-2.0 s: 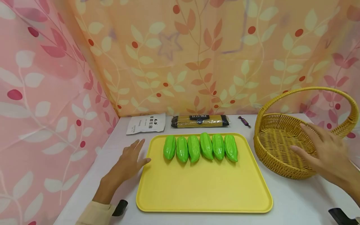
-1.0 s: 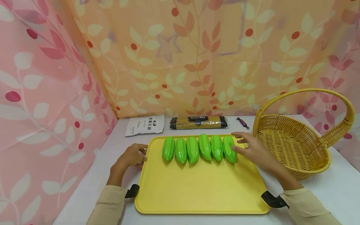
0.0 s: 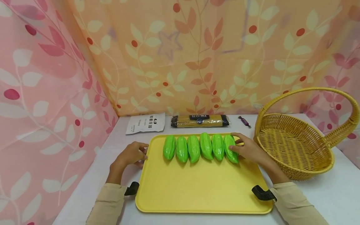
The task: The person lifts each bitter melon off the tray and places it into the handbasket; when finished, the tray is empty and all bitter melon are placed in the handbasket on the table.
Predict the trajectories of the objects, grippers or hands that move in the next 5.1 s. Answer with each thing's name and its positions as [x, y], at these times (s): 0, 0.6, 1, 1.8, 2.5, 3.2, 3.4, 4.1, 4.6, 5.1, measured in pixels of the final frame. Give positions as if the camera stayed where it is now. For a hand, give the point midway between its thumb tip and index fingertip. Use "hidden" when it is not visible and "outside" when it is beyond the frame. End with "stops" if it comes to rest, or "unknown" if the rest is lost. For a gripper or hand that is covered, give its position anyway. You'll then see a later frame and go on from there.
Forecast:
green bitter melon: [231, 149] [232, 149] [236, 146] [271, 136] [276, 131] [271, 135] stops
right hand: [230, 140] [231, 140] [234, 135] [271, 125] [278, 122] [271, 127] [270, 130] [271, 129] [277, 127] [264, 135]

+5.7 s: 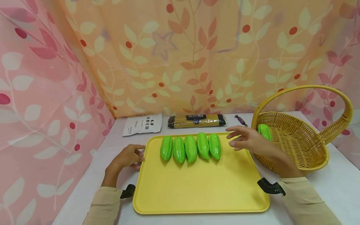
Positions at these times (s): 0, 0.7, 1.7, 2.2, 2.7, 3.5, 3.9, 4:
green bitter melon: [215, 147] [215, 147] [220, 153] [222, 153] [233, 151] [275, 141] [283, 131] [283, 130]
right hand: [228, 137] [214, 144] [215, 146] [218, 143] [229, 141] [274, 129] [283, 122] [284, 120]

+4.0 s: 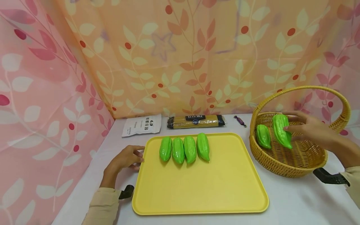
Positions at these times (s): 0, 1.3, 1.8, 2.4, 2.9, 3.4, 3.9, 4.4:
green bitter melon: [282, 131] [276, 137] stops
right hand: [282, 120] [278, 129] [284, 127] [282, 130] [260, 138] [227, 143] [210, 143] [203, 148]

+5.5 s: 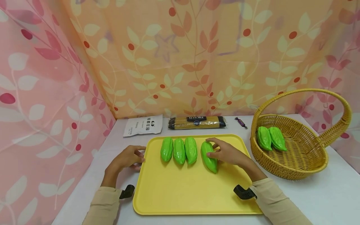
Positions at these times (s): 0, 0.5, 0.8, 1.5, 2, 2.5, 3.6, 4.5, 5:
green bitter melon: [209, 156] [213, 154] [223, 149] [261, 139] [287, 134] [292, 131] [291, 139] stops
right hand: [205, 147] [210, 145] [219, 141] [260, 130] [290, 124] [297, 122] [296, 129] [274, 130] [241, 138]

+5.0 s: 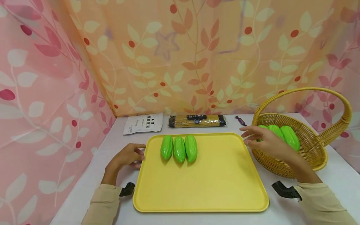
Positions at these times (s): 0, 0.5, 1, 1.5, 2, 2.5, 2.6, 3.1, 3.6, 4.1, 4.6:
green bitter melon: [191, 149] [191, 149] [191, 149] [191, 151] [196, 158] [202, 157] [205, 155] [230, 144] [267, 139] [278, 140] [272, 144]
right hand: [242, 137] [213, 143] [196, 146] [192, 151] [191, 152] [196, 147] [198, 146] [223, 135] [262, 128] [274, 128] [269, 134]

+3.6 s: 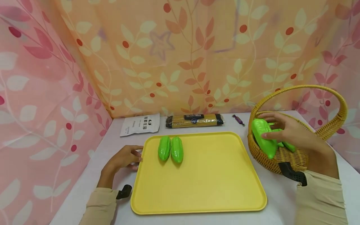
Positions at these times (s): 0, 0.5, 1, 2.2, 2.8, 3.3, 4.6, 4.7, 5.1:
green bitter melon: [264, 138] [275, 138] [270, 142] [265, 147] stops
green bitter melon: [177, 150] [177, 150] [177, 150] [177, 150] [177, 150] [177, 150] [180, 152] [182, 153] [188, 152]
right hand: [259, 126] [271, 127] [266, 133] [259, 124] [224, 131] [203, 140] [174, 149] [175, 149] [183, 144]

